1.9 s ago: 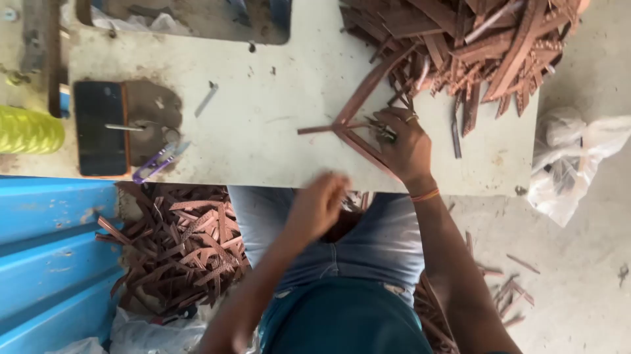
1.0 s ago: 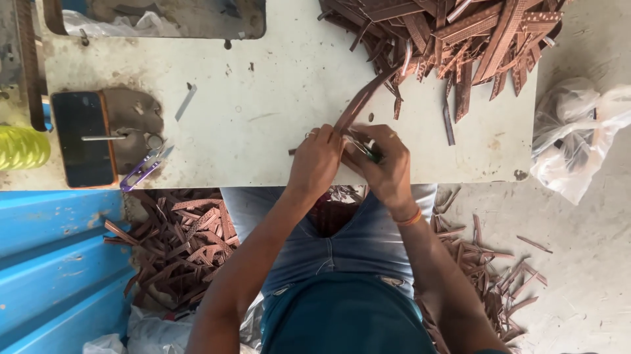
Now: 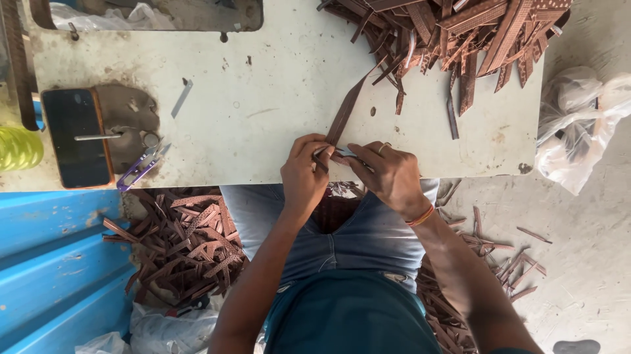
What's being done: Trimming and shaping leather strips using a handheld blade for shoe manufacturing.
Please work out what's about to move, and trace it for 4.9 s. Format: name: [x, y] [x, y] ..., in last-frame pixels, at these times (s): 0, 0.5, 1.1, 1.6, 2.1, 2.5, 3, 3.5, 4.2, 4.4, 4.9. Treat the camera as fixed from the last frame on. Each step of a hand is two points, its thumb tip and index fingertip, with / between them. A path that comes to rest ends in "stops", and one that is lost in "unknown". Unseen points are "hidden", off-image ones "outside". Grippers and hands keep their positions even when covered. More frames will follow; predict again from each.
dark green thread snips: [355, 157] [346, 154] [348, 152] [341, 149] [339, 148] [351, 153] [343, 151] [348, 149] [365, 157] [363, 158] [340, 155]
left hand: [332, 149]/[329, 146] [332, 147]/[330, 146] [327, 145]/[324, 145] [325, 147]/[324, 146] [326, 148]/[324, 147] [321, 148]/[323, 146] [324, 148]/[324, 147] [322, 149]/[323, 149] [325, 148]/[319, 145] [318, 148]/[316, 148] [317, 148]/[313, 145]
right hand: [350, 161]/[352, 149] [351, 157]/[350, 147] [344, 156]/[347, 146] [340, 156]/[345, 144] [335, 155]/[345, 147] [345, 157]/[346, 146] [340, 158]/[340, 147] [339, 155]/[342, 145] [344, 164]/[361, 138] [345, 163]/[360, 136] [338, 157]/[337, 149]

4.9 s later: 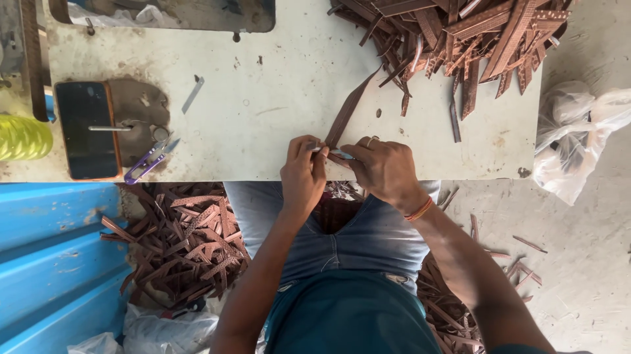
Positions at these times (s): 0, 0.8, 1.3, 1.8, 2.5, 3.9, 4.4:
dark green thread snips: [347, 155] [345, 157] [343, 154] [343, 157] [340, 154] [339, 153] [334, 149]
left hand: [324, 148]/[320, 146] [322, 148]/[318, 149] [322, 149]/[318, 150] [320, 149]/[318, 151] [319, 149]/[319, 148] [307, 142]/[306, 146] [306, 145]/[306, 144]
right hand: [345, 158]/[345, 149] [347, 157]/[343, 152] [344, 154]/[340, 150] [339, 161]/[339, 151] [339, 155]/[335, 149] [336, 159]/[334, 144] [331, 151]/[331, 142]

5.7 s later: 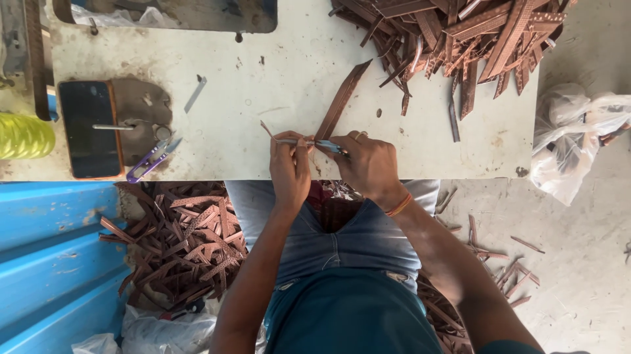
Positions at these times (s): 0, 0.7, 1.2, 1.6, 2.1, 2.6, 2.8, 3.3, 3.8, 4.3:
dark green thread snips: [333, 148] [350, 158] [274, 230] outside [361, 96] [373, 143] [372, 147] [361, 167] [364, 164] [353, 155]
brown V-shaped leather strap: [325, 130] [334, 133] [224, 237] hidden hidden hidden hidden hidden hidden hidden
brown V-shaped leather strap: hidden hidden hidden hidden [332, 125] [347, 123] [349, 123] [345, 128] stops
left hand: [303, 140]/[306, 145] [271, 146]/[277, 140] [334, 187]/[331, 174] [340, 193]/[339, 190] [376, 234]/[369, 228] [344, 149]/[344, 134] [351, 149]/[345, 136] [338, 143]/[334, 141] stops
right hand: [331, 151]/[331, 142] [348, 164]/[353, 146] [285, 216]/[278, 195] outside [366, 100]/[357, 92] [370, 145]/[370, 133] [364, 151]/[365, 148] [358, 172]/[360, 150] [357, 164]/[362, 149] [353, 158]/[353, 148]

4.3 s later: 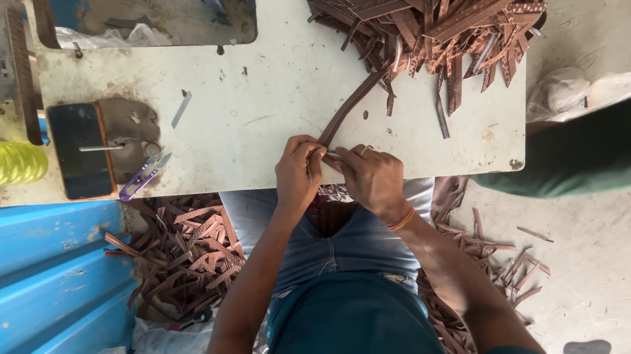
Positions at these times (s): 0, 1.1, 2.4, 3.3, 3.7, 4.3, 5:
brown V-shaped leather strap: [328, 135] [329, 140] [330, 142] [331, 140] [339, 134] stops
left hand: [320, 149]/[320, 149] [315, 147]/[315, 149] [311, 148]/[312, 151] [317, 153]/[312, 152] [317, 157]/[314, 153] [311, 161]/[309, 161] [323, 158]/[317, 155]
right hand: [339, 160]/[337, 151] [340, 168]/[341, 154] [333, 162]/[336, 156] [334, 166]/[347, 151] [324, 161]/[341, 150] [330, 161]/[342, 153] [334, 161]/[342, 151]

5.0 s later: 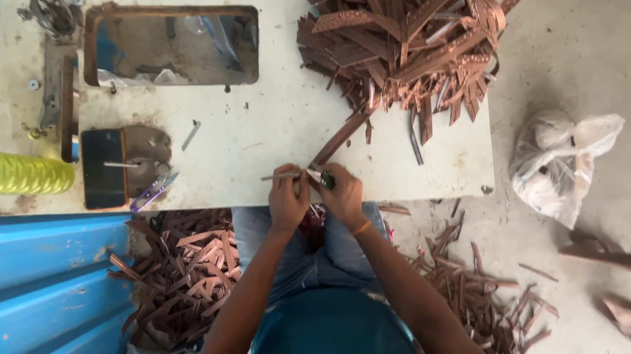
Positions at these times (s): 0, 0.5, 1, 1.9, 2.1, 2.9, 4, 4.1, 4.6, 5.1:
dark green thread snips: [322, 178] [325, 172] [324, 166] [320, 178] [320, 178] [318, 177] [319, 175] [318, 175] [330, 183] [353, 180]
brown V-shaped leather strap: [321, 158] [325, 156] [333, 153] [329, 170] [329, 171] [328, 169] [328, 168] [327, 169] [324, 168] [345, 169]
thin leather offcut: [282, 176] [284, 167] [284, 176] [285, 181] [285, 183] [282, 183] [284, 186] [285, 187] [277, 183] [229, 169]
left hand: [306, 178]/[301, 176] [308, 171]/[301, 166] [308, 170]/[303, 170] [305, 172]/[298, 172] [305, 172]/[298, 173] [302, 172]/[294, 174] [302, 173]/[296, 175] [301, 173]/[296, 175] [296, 171]/[293, 175] [242, 167]/[244, 167]
right hand: [315, 181]/[322, 172] [315, 172]/[321, 161] [317, 171]/[322, 156] [320, 180]/[319, 171] [321, 181]/[320, 172] [318, 179]/[319, 173] [315, 177]/[317, 170] [315, 178]/[317, 171] [315, 184]/[327, 166] [341, 185]/[350, 179]

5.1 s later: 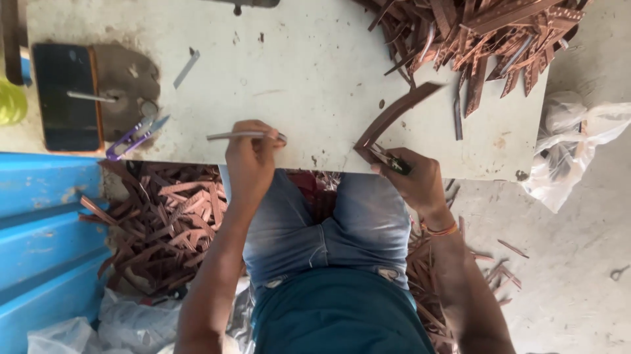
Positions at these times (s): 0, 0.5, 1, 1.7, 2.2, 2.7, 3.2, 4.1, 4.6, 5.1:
dark green thread snips: [390, 161] [267, 222] [499, 18] [427, 112] [392, 160] [382, 157] [367, 152] [362, 156] [349, 149] [358, 155]
brown V-shaped leather strap: [368, 140] [216, 198] [241, 162] hidden hidden hidden hidden hidden hidden hidden
brown V-shaped leather strap: hidden hidden hidden [381, 88] [326, 146] [345, 150] [351, 127] [341, 125] stops
left hand: [263, 133]/[264, 133] [332, 190]/[329, 184] [316, 186]/[314, 182] [252, 205]/[252, 192] [335, 159]/[338, 152] [345, 163]/[354, 144] [341, 154]/[340, 136] [330, 138]/[334, 134] [332, 140]/[336, 136] [327, 136]/[329, 134]
right hand: [377, 165]/[386, 159] [284, 220]/[268, 191] [486, 9]/outside [403, 108]/[409, 88] [374, 156]/[379, 137] [367, 151]/[374, 131] [350, 146]/[356, 132] [355, 157]/[361, 141] [354, 152]/[353, 145] [355, 155]/[354, 146]

